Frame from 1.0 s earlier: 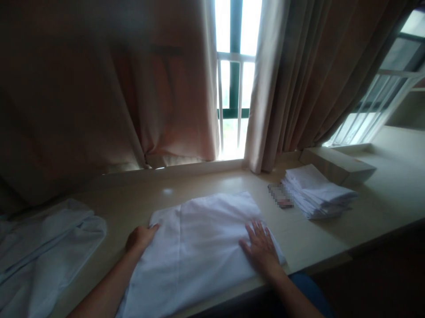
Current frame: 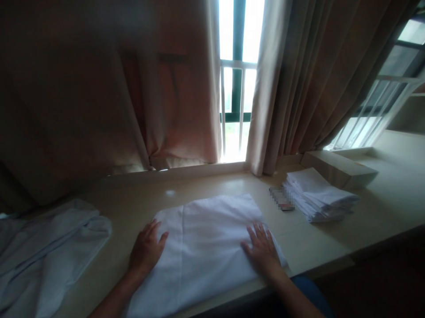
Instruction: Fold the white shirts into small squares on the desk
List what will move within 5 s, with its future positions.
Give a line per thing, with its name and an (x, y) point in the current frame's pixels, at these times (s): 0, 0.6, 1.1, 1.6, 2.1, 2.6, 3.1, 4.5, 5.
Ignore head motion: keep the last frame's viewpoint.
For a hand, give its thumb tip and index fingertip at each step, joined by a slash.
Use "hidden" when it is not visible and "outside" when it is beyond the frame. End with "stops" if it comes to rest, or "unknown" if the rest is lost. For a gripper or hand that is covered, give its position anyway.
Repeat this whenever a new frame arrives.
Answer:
left hand: (165, 236)/(160, 225) (168, 257)/(160, 241) (167, 257)/(160, 241) (168, 257)/(160, 241) (168, 252)/(162, 237) stops
right hand: (244, 243)/(249, 227) (238, 242)/(244, 226) (206, 217)/(212, 205) (225, 207)/(230, 198) (237, 203)/(240, 196) (212, 263)/(213, 240) (248, 232)/(251, 220) (244, 237)/(247, 224) (244, 235)/(249, 222)

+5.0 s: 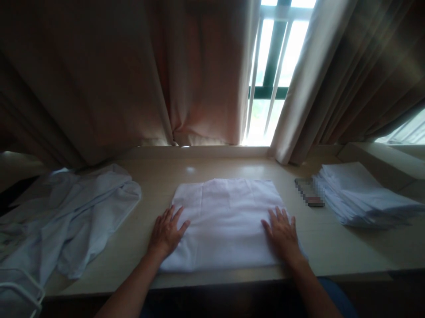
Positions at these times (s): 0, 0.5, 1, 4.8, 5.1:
left hand: (188, 222)/(183, 208) (192, 222)/(193, 207) (216, 255)/(214, 231) unknown
right hand: (264, 222)/(269, 210) (252, 229)/(256, 214) (242, 247)/(244, 226) (255, 230)/(259, 215) (230, 205)/(235, 193)

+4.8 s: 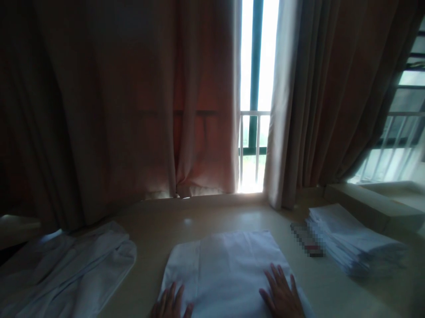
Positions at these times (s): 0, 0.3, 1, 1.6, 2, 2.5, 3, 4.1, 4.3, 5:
right hand: (261, 291)/(264, 271) (233, 261)/(237, 246) unknown

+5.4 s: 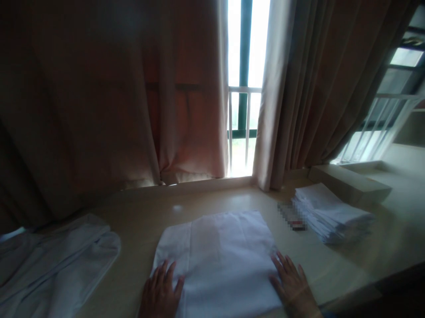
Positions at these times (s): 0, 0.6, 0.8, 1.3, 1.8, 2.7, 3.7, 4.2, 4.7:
white shirt: (218, 264) (218, 264) (218, 264) (218, 264) (218, 264) (218, 264) (218, 264) (209, 280) (209, 287)
left hand: (180, 281)/(177, 266) (180, 282)/(173, 268) (179, 287)/(172, 274) (180, 284)/(172, 272) (183, 274)/(176, 262) (182, 281)/(175, 269) outside/(245, 288) outside/(237, 317) outside
right hand: (273, 278)/(273, 258) (273, 278)/(273, 258) (275, 277)/(274, 258) (286, 271)/(287, 257) (292, 270)/(286, 257) (293, 269)/(288, 258) (292, 271)/(287, 259) (308, 314)/(307, 302) unknown

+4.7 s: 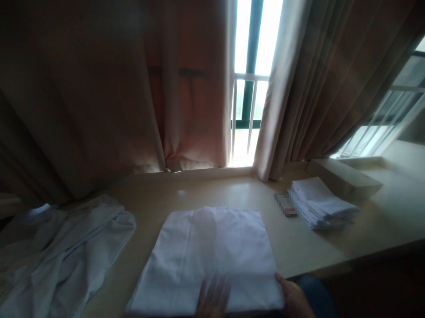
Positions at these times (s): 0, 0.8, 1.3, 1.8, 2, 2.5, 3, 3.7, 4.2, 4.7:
white shirt: (211, 257) (212, 257) (210, 258) (206, 257) (206, 258) (210, 258) (215, 258) (215, 259) (212, 263) (214, 275)
left hand: (221, 301)/(233, 284) (225, 307)/(234, 283) (245, 306)/(246, 278) (254, 277)/(254, 256) (256, 278)/(258, 261) (270, 291)/(273, 275) (220, 317)/(220, 283) outside/(167, 280) outside/(159, 290) unknown

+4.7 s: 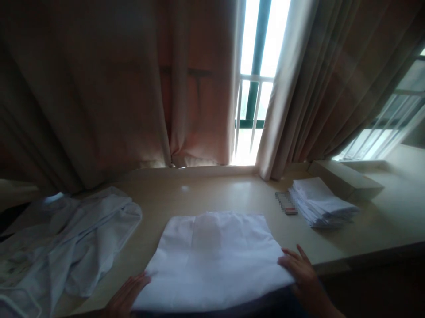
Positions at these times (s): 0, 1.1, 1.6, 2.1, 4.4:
white shirt: (216, 261) (218, 222) (219, 219) (220, 218) (244, 232)
right hand: (295, 280)/(278, 266) (253, 188)/(256, 188) (254, 189)/(255, 183) (263, 227)/(270, 220) (257, 205)/(250, 210)

